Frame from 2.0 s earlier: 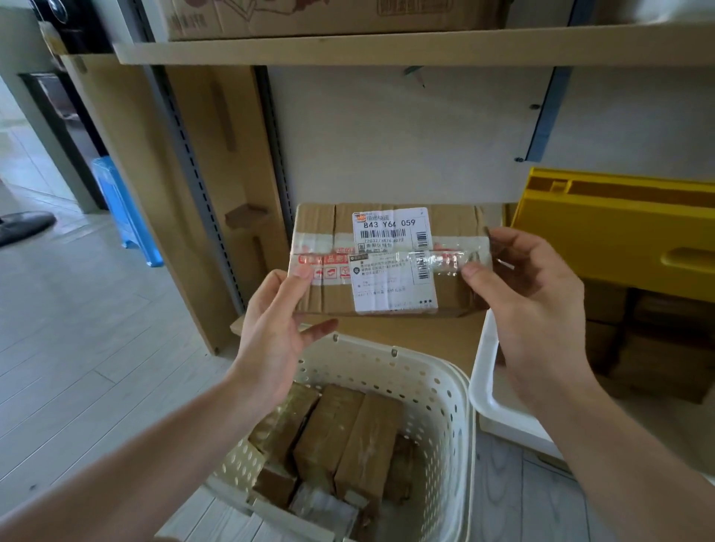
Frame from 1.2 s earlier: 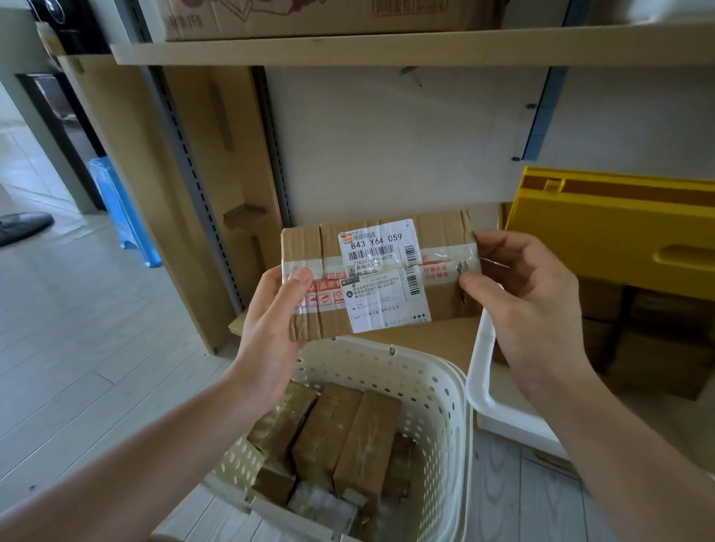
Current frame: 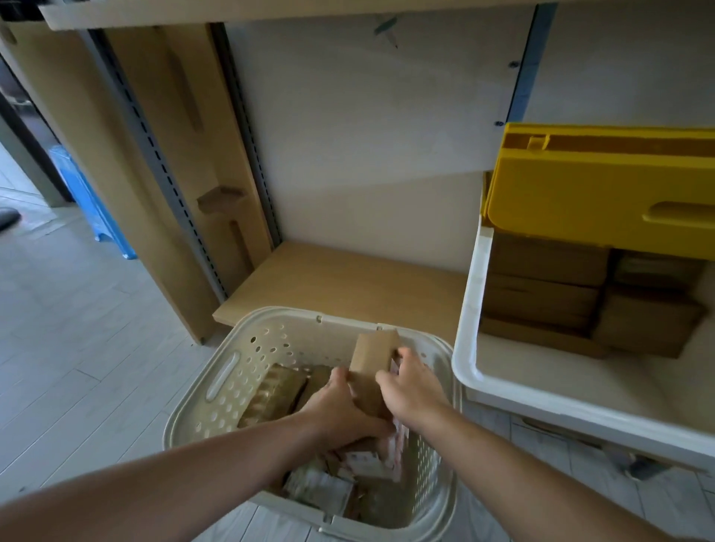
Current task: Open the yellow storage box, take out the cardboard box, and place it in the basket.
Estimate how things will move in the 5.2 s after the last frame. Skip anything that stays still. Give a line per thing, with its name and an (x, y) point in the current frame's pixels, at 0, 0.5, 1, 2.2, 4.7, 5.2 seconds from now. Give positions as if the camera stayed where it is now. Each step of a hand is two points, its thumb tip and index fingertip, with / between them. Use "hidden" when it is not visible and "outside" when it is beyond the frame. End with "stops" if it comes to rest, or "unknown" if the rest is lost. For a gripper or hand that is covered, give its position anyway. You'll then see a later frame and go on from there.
narrow cardboard box with red-printed tape: (374, 397) (406, 417) (408, 428) (394, 460) stops
wide cardboard box with white and blue label: hidden hidden hidden hidden (578, 258) (626, 307)
left hand: (395, 426)/(351, 373) (409, 449)/(375, 409) (429, 466)/(403, 436) (376, 403)/(388, 355) (528, 221)/(497, 225) (568, 256)/(526, 263)
right hand: (383, 369)/(393, 347) (393, 405)/(416, 376) (400, 439)/(418, 378) (394, 411)/(381, 372) (623, 241)/(622, 239) outside/(701, 297)

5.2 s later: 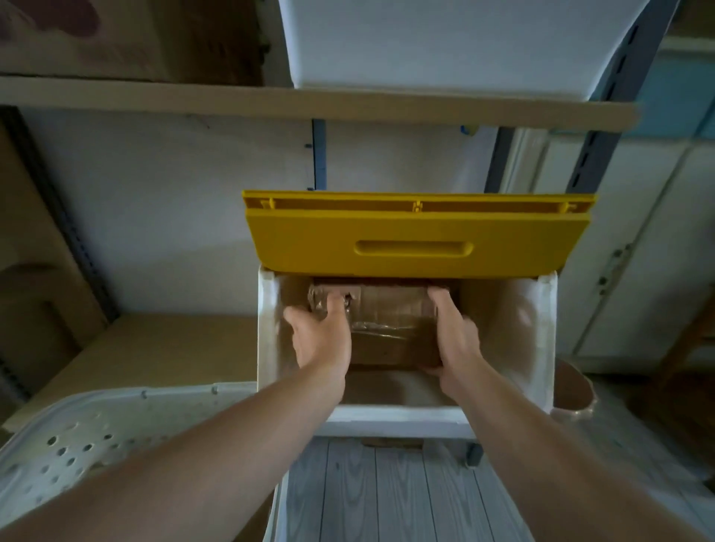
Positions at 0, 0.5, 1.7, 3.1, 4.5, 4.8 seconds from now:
wide cardboard box with white and blue label: (378, 322) (322, 361) (22, 314) (45, 315) (72, 317) (60, 317)
left hand: (329, 290)/(310, 300) (255, 317)/(227, 334) outside outside outside outside
right hand: (431, 279)/(431, 306) (393, 353)/(396, 361) (142, 313)/(145, 264) (141, 320)/(108, 287) (138, 321)/(175, 277) (113, 328)/(170, 252)

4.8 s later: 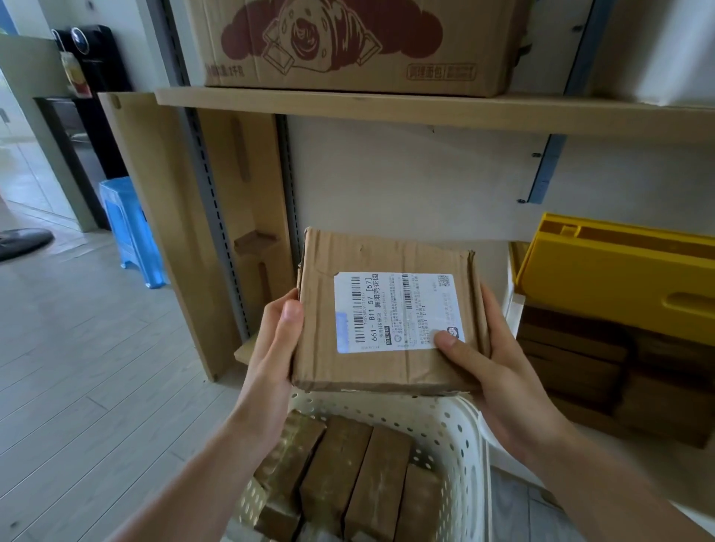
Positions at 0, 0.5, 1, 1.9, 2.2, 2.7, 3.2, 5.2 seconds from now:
wide cardboard box with white and blue label: (388, 314) (390, 320) (396, 321) (375, 352) (396, 333) (391, 337) (386, 344) (317, 427)
left hand: (306, 306)/(318, 295) (322, 324)/(317, 296) (280, 294)/(326, 292) (322, 303)/(313, 304) (342, 306)/(336, 279) (342, 316)/(341, 283) (343, 319)/(339, 294) unknown
right hand: (434, 337)/(470, 269) (439, 344)/(471, 268) (458, 319)/(462, 278) (416, 356)/(413, 309) (438, 329)/(436, 294) (431, 339)/(428, 302) (421, 344)/(427, 308) (339, 419)/(333, 388)

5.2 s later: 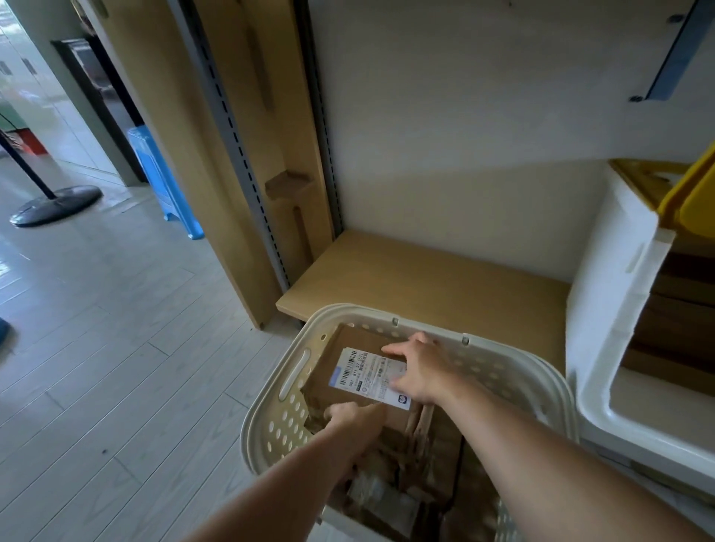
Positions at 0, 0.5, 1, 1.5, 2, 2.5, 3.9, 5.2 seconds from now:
wide cardboard box with white and blue label: (366, 386) (393, 411) stops
small tape-wrapped cardboard box: outside outside outside outside outside outside (551, 352) (455, 315)
right hand: (390, 378)/(381, 344) (464, 401)/(419, 343) outside outside unknown

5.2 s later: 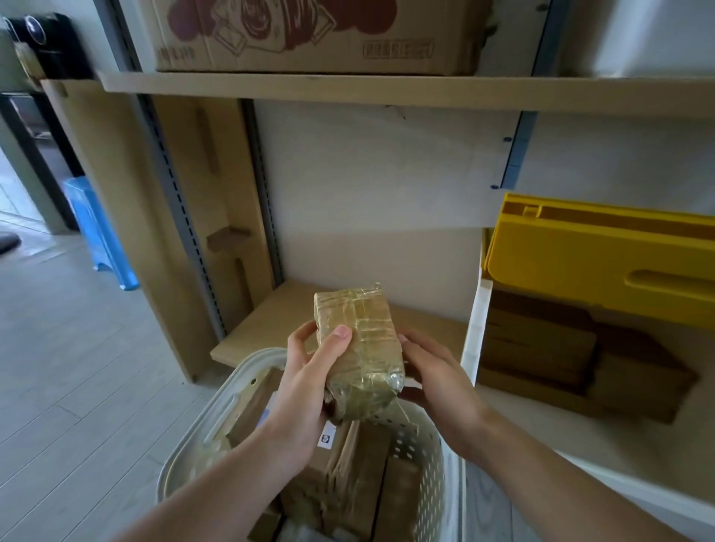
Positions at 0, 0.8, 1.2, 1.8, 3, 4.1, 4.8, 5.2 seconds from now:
small tape-wrapped cardboard box: (359, 349) (365, 335) (361, 344) (366, 323) (364, 344) (341, 346) (290, 397) (257, 471)
left hand: (352, 334)/(334, 318) (358, 319)/(325, 285) (333, 325)/(329, 296) (331, 308)/(324, 306) (313, 315)/(324, 297) (280, 311)/(299, 292) (264, 367)/(271, 330) (235, 494)/(266, 420)
right hand: (396, 334)/(373, 334) (404, 333)/(410, 315) (397, 334)/(398, 316) (421, 316)/(441, 308) (409, 331)/(425, 293) (400, 328)/(401, 291) (313, 390)/(324, 347) (264, 503)/(282, 440)

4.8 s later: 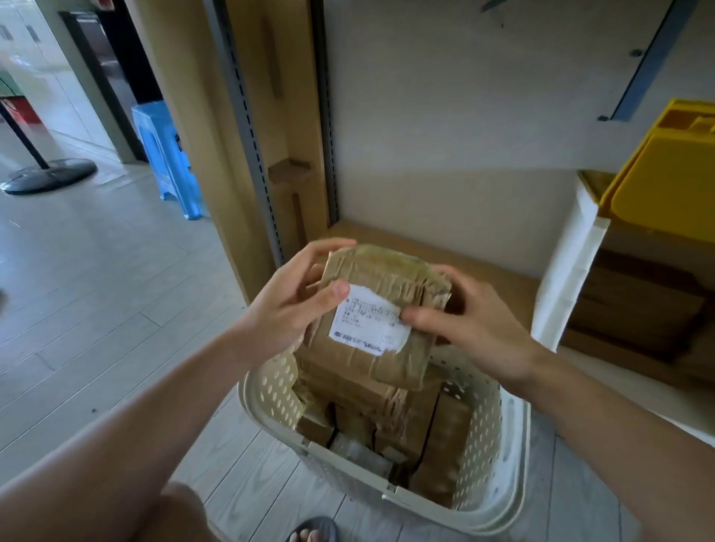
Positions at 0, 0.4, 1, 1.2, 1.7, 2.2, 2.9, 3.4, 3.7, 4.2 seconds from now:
small tape-wrapped cardboard box: (377, 316) (329, 384) (319, 409) (318, 413) (325, 419) (334, 426) (357, 443) (357, 443) hidden hidden
left hand: (350, 286)/(355, 252) (308, 400)/(334, 342) (308, 418)/(337, 367) (302, 425)/(323, 381) (314, 421)/(332, 403) (323, 431)/(327, 417) (344, 373)/(363, 372) (488, 302)/(522, 296) (623, 322)/(658, 301) (691, 316)/outside
right hand: (398, 314)/(407, 274) (337, 411)/(351, 361) (333, 440)/(340, 389) (346, 437)/(344, 393) (349, 419)/(347, 401) (360, 438)/(350, 419) (397, 421)/(382, 397) (574, 349)/(572, 296) (712, 383)/outside outside

